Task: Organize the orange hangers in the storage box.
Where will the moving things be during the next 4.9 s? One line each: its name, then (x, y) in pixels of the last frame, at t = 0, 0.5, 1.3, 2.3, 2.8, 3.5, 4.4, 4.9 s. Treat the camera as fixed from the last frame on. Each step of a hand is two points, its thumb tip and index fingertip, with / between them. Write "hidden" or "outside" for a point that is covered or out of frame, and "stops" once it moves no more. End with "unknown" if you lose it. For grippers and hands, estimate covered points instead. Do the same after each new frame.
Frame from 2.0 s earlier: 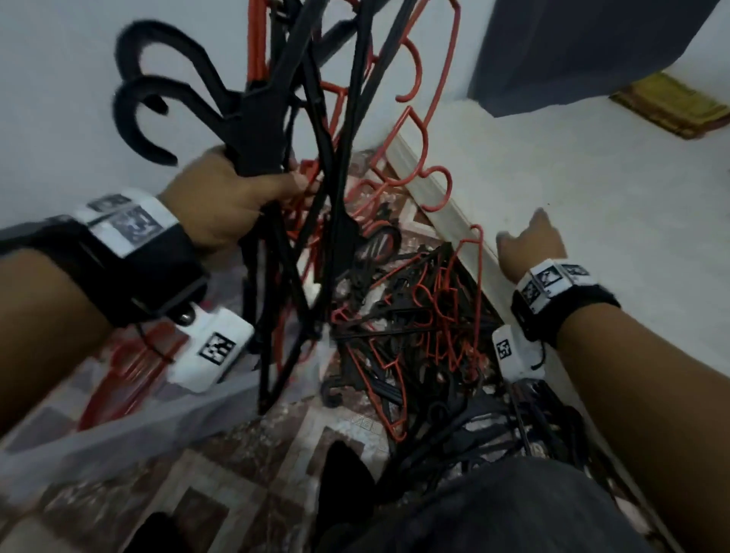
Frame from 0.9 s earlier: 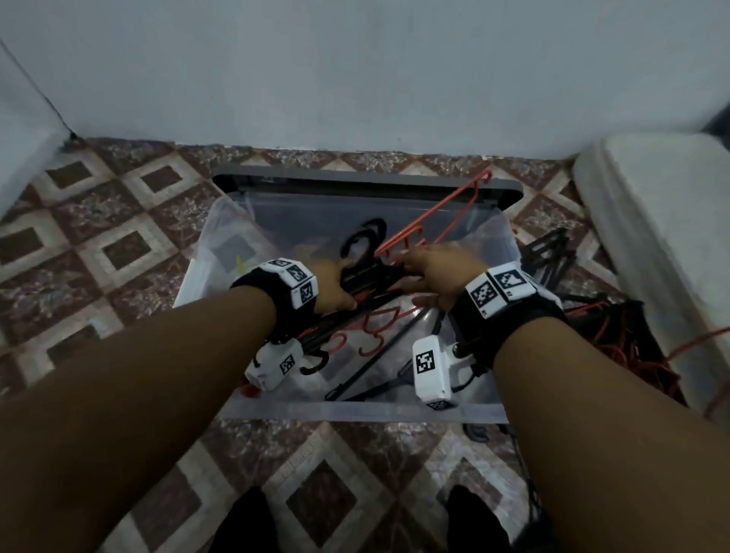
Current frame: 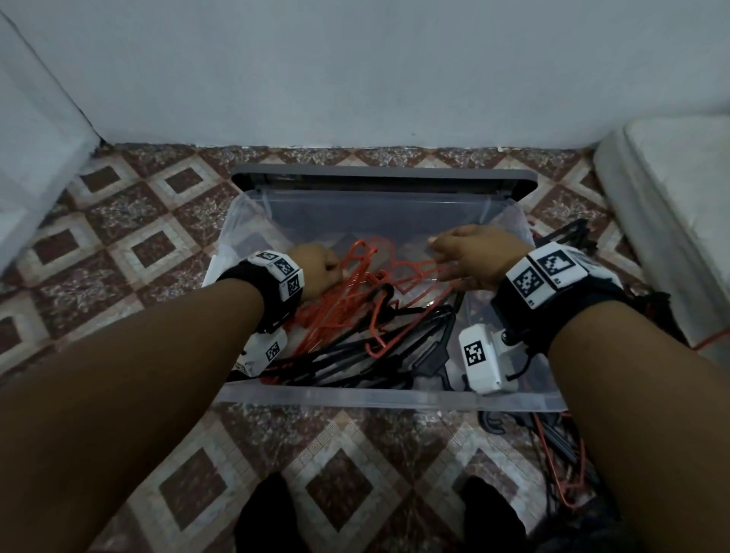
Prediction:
orange hanger: hidden hidden hidden (359, 98) (367, 94) (377, 108) (426, 115) (411, 120)
orange hanger: hidden (376, 277) (356, 267) (381, 244) (395, 193) (420, 225) (420, 237) (417, 265)
left hand: (344, 271)/(326, 280) (373, 217)/(369, 220) (361, 185)/(374, 177) (384, 277)/(355, 255) (385, 248)/(376, 259) (409, 260)/(399, 265) (405, 278)/(398, 275) (387, 295)/(388, 290)
right hand: (425, 238)/(426, 249) (445, 229)/(449, 235) (452, 242)/(453, 246) (454, 176)/(452, 206) (455, 186)/(451, 212) (457, 192)/(452, 216) (479, 185)/(441, 193) (451, 218)/(459, 233)

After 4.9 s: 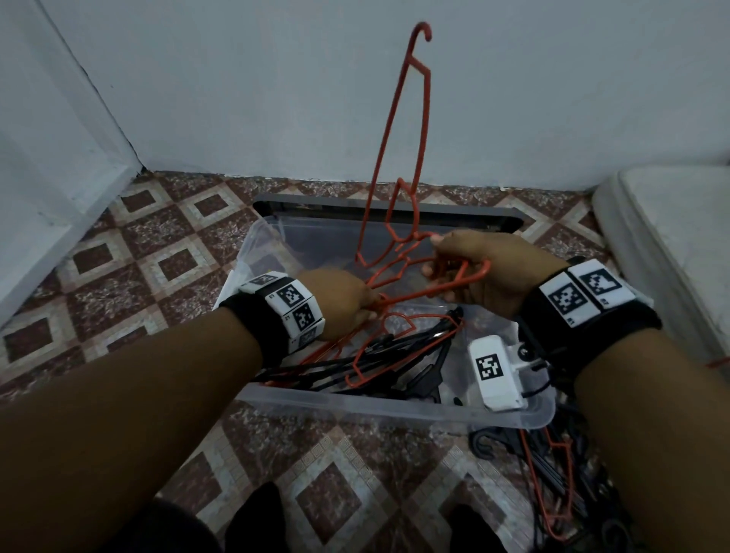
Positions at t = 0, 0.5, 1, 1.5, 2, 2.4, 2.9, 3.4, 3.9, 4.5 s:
orange hanger: (397, 165) (376, 151) (512, 117) (485, 104) (476, 126) (436, 92) (429, 92) (466, 62) (436, 84) (483, 65)
orange hanger: (405, 285) (417, 297) (341, 203) (417, 211) (412, 255) (394, 246) (394, 241) (410, 226) (397, 237) (400, 220)
left hand: (377, 309)/(379, 306) (381, 324)/(381, 325) (323, 231)/(325, 242) (378, 257)/(381, 256) (382, 286)/(398, 282) (325, 336)/(319, 326) (339, 289)/(330, 293) (326, 301)/(337, 294) (341, 276)/(354, 269) (329, 191)/(306, 188)
right hand: (430, 245)/(434, 257) (441, 213)/(431, 238) (487, 206)/(482, 207) (477, 159)/(457, 195) (471, 174)/(464, 198) (485, 170)/(466, 176) (483, 172)/(464, 175) (523, 148)/(505, 149) (495, 165)/(476, 169) (529, 146)/(508, 149)

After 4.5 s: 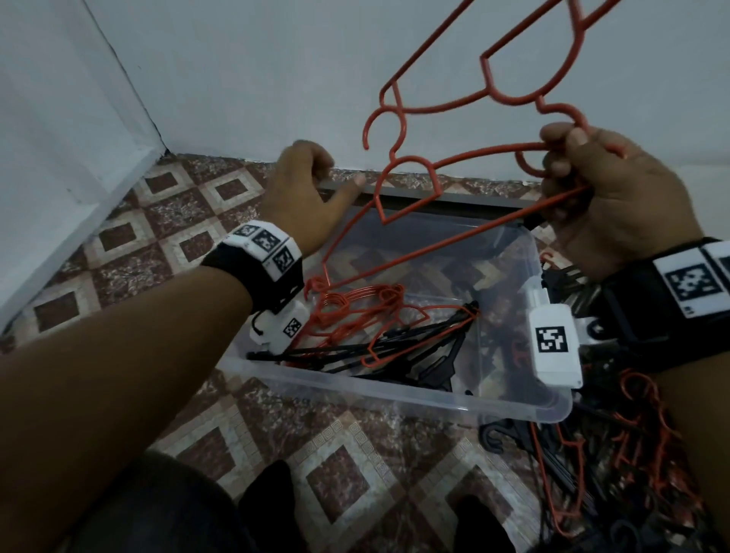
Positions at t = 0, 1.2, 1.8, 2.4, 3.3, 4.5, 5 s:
orange hanger: (525, 46) (503, 250) (460, 284) hidden hidden hidden hidden
orange hanger: (428, 205) (402, 239) (450, 296) hidden hidden hidden hidden
orange hanger: hidden hidden hidden hidden (346, 272) (423, 251) (332, 205)
stack of orange hangers: hidden hidden hidden (491, 270) (484, 268) (473, 271) (499, 263)
left hand: (357, 174)/(333, 171) (392, 213)/(403, 199) (433, 255)/(456, 234) (357, 279)/(349, 273) (355, 235)/(337, 238) (378, 226)/(371, 204) (288, 110)/(304, 106)
right hand: (568, 132)/(545, 135) (528, 184)/(523, 216) (460, 200)/(467, 234) (509, 183)/(501, 215) (496, 206)/(498, 212) (469, 196)/(454, 204) (521, 206)/(504, 186)

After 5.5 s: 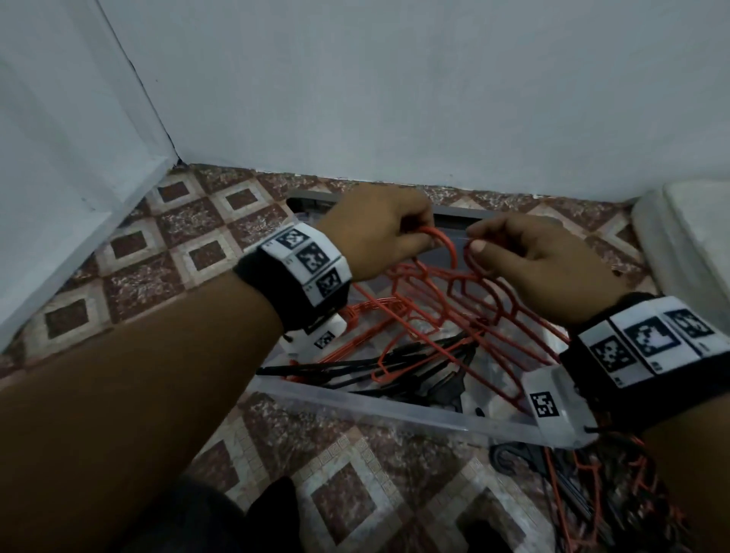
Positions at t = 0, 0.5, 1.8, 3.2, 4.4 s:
orange hanger: (422, 308) (461, 315) hidden hidden hidden
stack of orange hangers: (496, 314) (481, 315) (510, 286) (471, 307) (426, 258)
left hand: (437, 236)/(427, 233) (441, 258)/(423, 261) (403, 318)/(392, 316) (417, 310)/(417, 241) (379, 248)/(372, 257)
right hand: (473, 243)/(466, 235) (478, 254)/(472, 225) (534, 221)/(524, 215) (463, 253)/(453, 239) (505, 249)/(502, 261)

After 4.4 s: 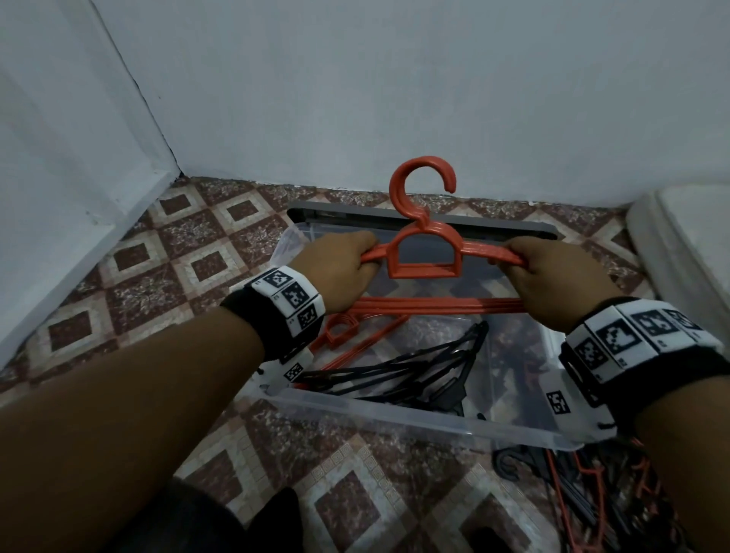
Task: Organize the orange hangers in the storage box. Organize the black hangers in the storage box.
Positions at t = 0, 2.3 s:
stack of orange hangers: (424, 265) (373, 299)
left hand: (378, 255)/(372, 264) (337, 312)/(331, 313)
right hand: (500, 254)/(497, 266) (370, 342)/(365, 323)

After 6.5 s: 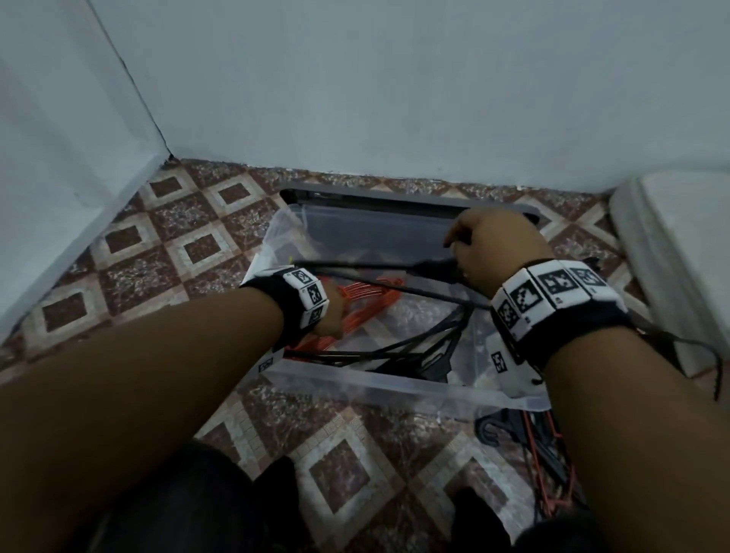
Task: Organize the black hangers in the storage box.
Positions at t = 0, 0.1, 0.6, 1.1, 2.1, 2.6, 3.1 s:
black hanger: (428, 279) (429, 277) (438, 263) (428, 271) (449, 249) (446, 259) (431, 281)
black hanger: (354, 356) (354, 356) (360, 338) (412, 287) (434, 202) (364, 224) (396, 271)
left hand: (320, 335)/(316, 329) (313, 346)/(304, 337) (328, 318)/(316, 317) (439, 201)/(420, 203) (349, 200)/(347, 201) (364, 172)/(371, 180) (420, 205)/(419, 205)
right hand: (460, 239)/(445, 243) (467, 230)/(453, 231) (466, 219)/(456, 219) (424, 247)/(426, 253) (471, 222)/(460, 224) (482, 213)/(456, 209) (424, 228)/(416, 209)

